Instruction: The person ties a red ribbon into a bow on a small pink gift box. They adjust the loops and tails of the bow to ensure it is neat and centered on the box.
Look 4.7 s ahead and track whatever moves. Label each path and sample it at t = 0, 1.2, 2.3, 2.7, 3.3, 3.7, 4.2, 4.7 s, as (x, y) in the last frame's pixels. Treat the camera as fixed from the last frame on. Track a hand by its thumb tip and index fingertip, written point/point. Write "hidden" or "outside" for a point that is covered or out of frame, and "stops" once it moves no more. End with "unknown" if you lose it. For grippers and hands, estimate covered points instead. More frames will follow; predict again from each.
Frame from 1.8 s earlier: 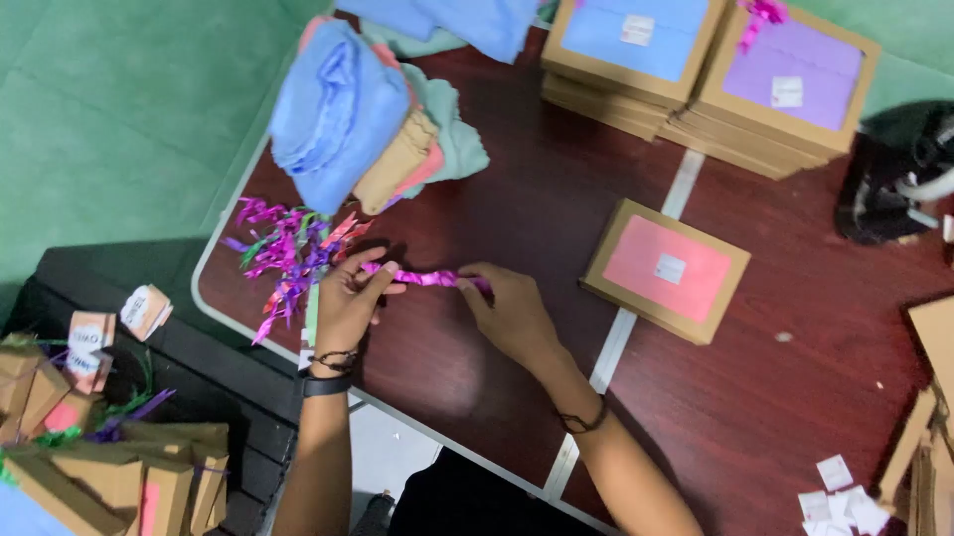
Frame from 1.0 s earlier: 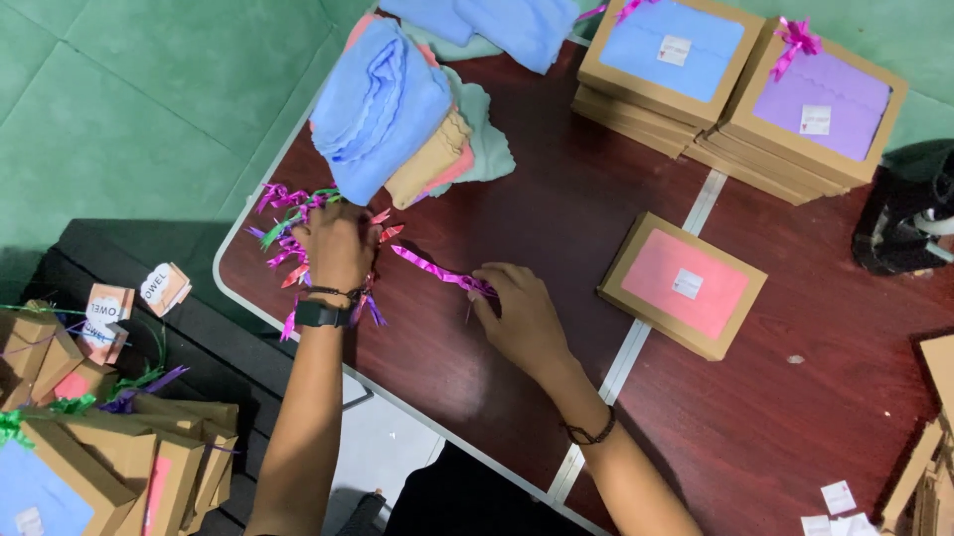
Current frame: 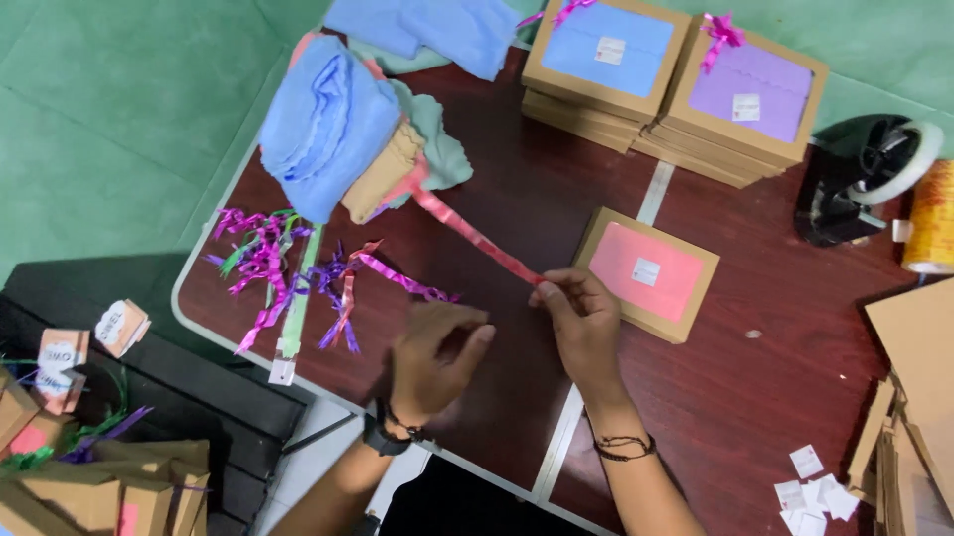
red pull-bow ribbon: (474, 235) (505, 266) (660, 221) (644, 221) (619, 203) (601, 214) (588, 231) (574, 233)
left hand: (495, 327)/(486, 314) (445, 209)/(454, 200) (645, 283)/(648, 247) (641, 280)/(645, 248) (642, 275)/(640, 245) (611, 231)/(622, 236) (573, 210)/(576, 204) (553, 199)/(557, 196)
right hand: (546, 284)/(544, 277) (558, 318)/(561, 311) (642, 294)/(660, 285) (659, 287)/(669, 279) (637, 288)/(646, 279) (634, 289)/(640, 284) (629, 299)/(630, 299) (618, 298)/(616, 299)

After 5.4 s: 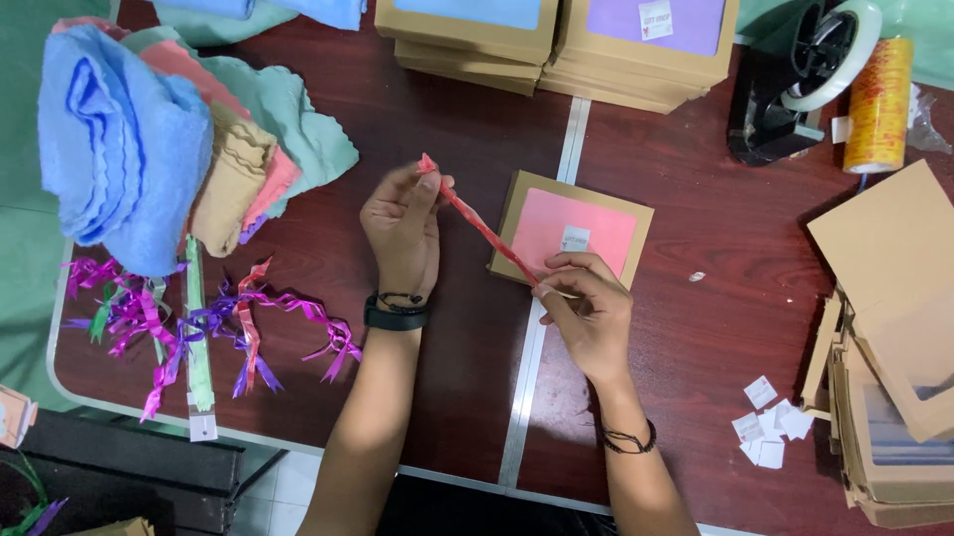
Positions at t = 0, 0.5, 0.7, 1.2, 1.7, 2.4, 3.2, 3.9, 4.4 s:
red pull-bow ribbon: (477, 222) (481, 221) (484, 218) (484, 218) (472, 219) (465, 222) (558, 257) (539, 239) (492, 222)
left hand: (433, 176)/(430, 165) (434, 175)/(430, 163) (449, 185)/(439, 157) (469, 201)/(439, 161) (450, 192)/(363, 143) (432, 184)/(326, 145) (564, 267)/(493, 173) (549, 231)/(548, 226) (481, 199)/(457, 200)
right hand: (544, 288)/(542, 284) (540, 285)/(536, 283) (540, 283)/(537, 283) (542, 282)/(540, 278) (537, 283)/(534, 283) (537, 288)/(532, 288) (562, 283)/(563, 279) (553, 277)/(556, 259) (536, 286)/(539, 273)

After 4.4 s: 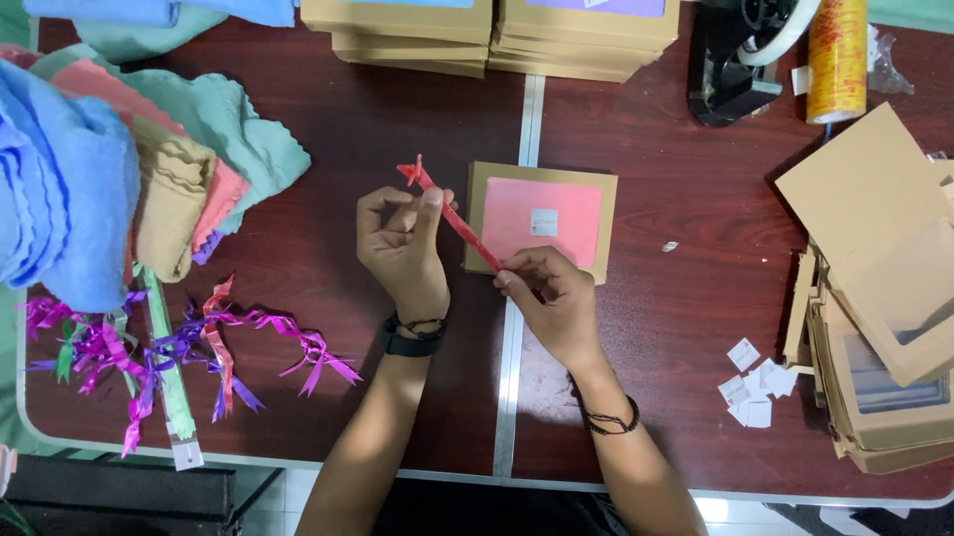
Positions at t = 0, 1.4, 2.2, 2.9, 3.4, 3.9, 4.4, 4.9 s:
red pull-bow ribbon: (450, 214) (430, 211) (511, 234) (447, 211) (519, 245) (558, 255) (547, 252) (531, 245)
left hand: (434, 193)/(410, 196) (412, 191)/(324, 158) (509, 240)/(424, 175) (437, 199)/(327, 155) (521, 258)/(431, 202) (562, 269)/(530, 218) (555, 261)/(547, 251) (539, 246)/(532, 241)
right hand: (504, 276)/(505, 262) (500, 273)/(500, 264) (516, 277)/(521, 248) (502, 273)/(491, 281) (528, 271)/(542, 239) (552, 268)/(554, 272) (541, 264)/(543, 268) (530, 265)/(531, 266)

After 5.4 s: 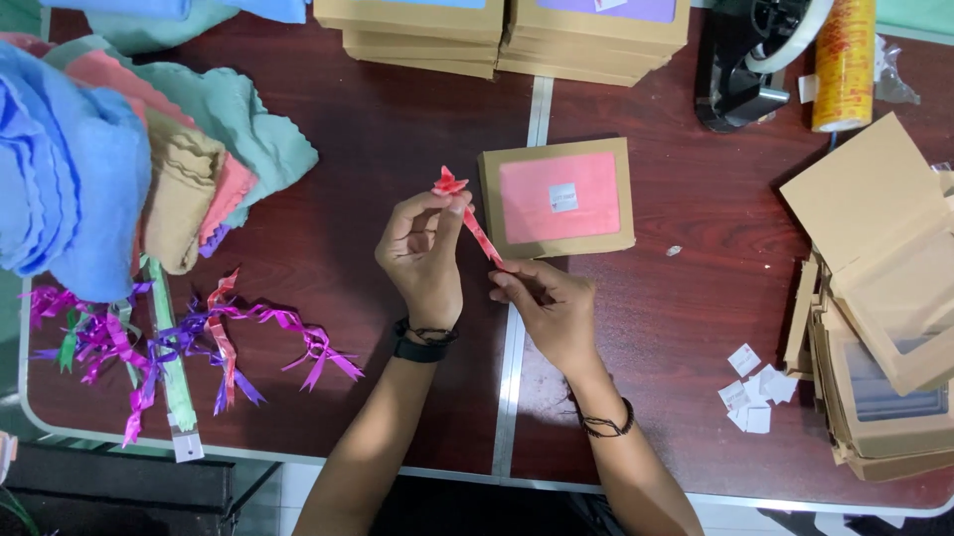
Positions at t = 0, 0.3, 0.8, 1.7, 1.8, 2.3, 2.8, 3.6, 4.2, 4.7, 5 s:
red pull-bow ribbon: (459, 203) (478, 202) (467, 213) (482, 223) (488, 227) (501, 231) (529, 228) (530, 229) (506, 228) stops
left hand: (459, 198)/(451, 198) (495, 220)/(472, 188) (475, 218)/(409, 184) (500, 236)/(385, 184) (505, 237)/(389, 187) (518, 243)/(411, 180) (549, 263)/(452, 167) (548, 249)/(545, 240) (509, 232)/(509, 228) (514, 232)/(514, 232) (509, 224)/(514, 222)
right hand: (495, 274)/(497, 266) (501, 270)/(502, 262) (502, 270)/(503, 260) (502, 275)/(507, 237) (502, 277)/(503, 242) (519, 270)/(517, 256) (544, 263)/(534, 270) (540, 259)/(532, 263) stops

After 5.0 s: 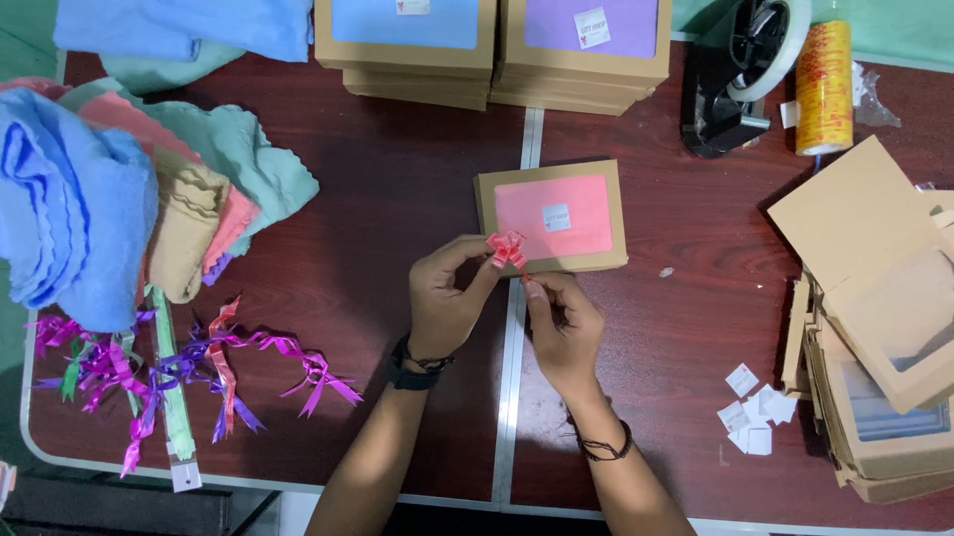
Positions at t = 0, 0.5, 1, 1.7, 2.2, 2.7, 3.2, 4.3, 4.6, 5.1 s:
red pull-bow ribbon: (507, 250) (503, 247) (515, 268) (529, 304) (533, 298) (534, 285) (515, 252) (510, 244) stops
left hand: (503, 251)/(508, 249) (496, 247)/(498, 242) (501, 266)/(514, 266) (524, 293)/(524, 309) (522, 295)/(530, 305) (520, 287)/(531, 284) (498, 249)/(507, 249) stops
right hand: (535, 283)/(525, 281) (516, 295)/(517, 298) (501, 310)/(503, 313) (553, 320)/(520, 287) (568, 318)/(519, 277) (538, 286)/(527, 274) (518, 271)/(514, 267) (511, 259)/(505, 263) (514, 259)/(508, 257) (523, 260)/(511, 262)

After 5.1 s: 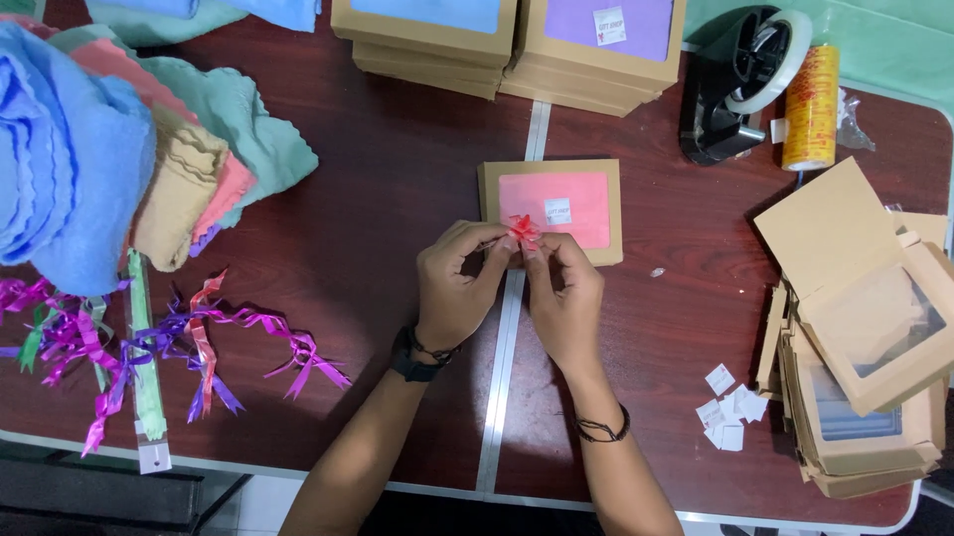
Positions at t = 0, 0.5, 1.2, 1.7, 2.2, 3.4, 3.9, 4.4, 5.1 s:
red pull-bow ribbon: (525, 231) (526, 233) (525, 230) (535, 243) (535, 242) (503, 223) (511, 235) (544, 297) (535, 256)
left hand: (511, 233)/(513, 235) (512, 237)/(518, 233) (513, 238)/(516, 234) (521, 246)/(524, 244) (522, 244)/(523, 242) (489, 225)/(493, 221) (502, 233)/(502, 228) (536, 286)/(545, 287) (520, 257)/(528, 252)
right hand: (531, 248)/(518, 249) (524, 246)/(518, 250) (520, 250)/(518, 247) (576, 241)/(556, 231) (544, 241)/(536, 232) (515, 261)/(510, 265) (525, 287)/(521, 297) (549, 282)/(541, 296) (530, 262)/(526, 252)

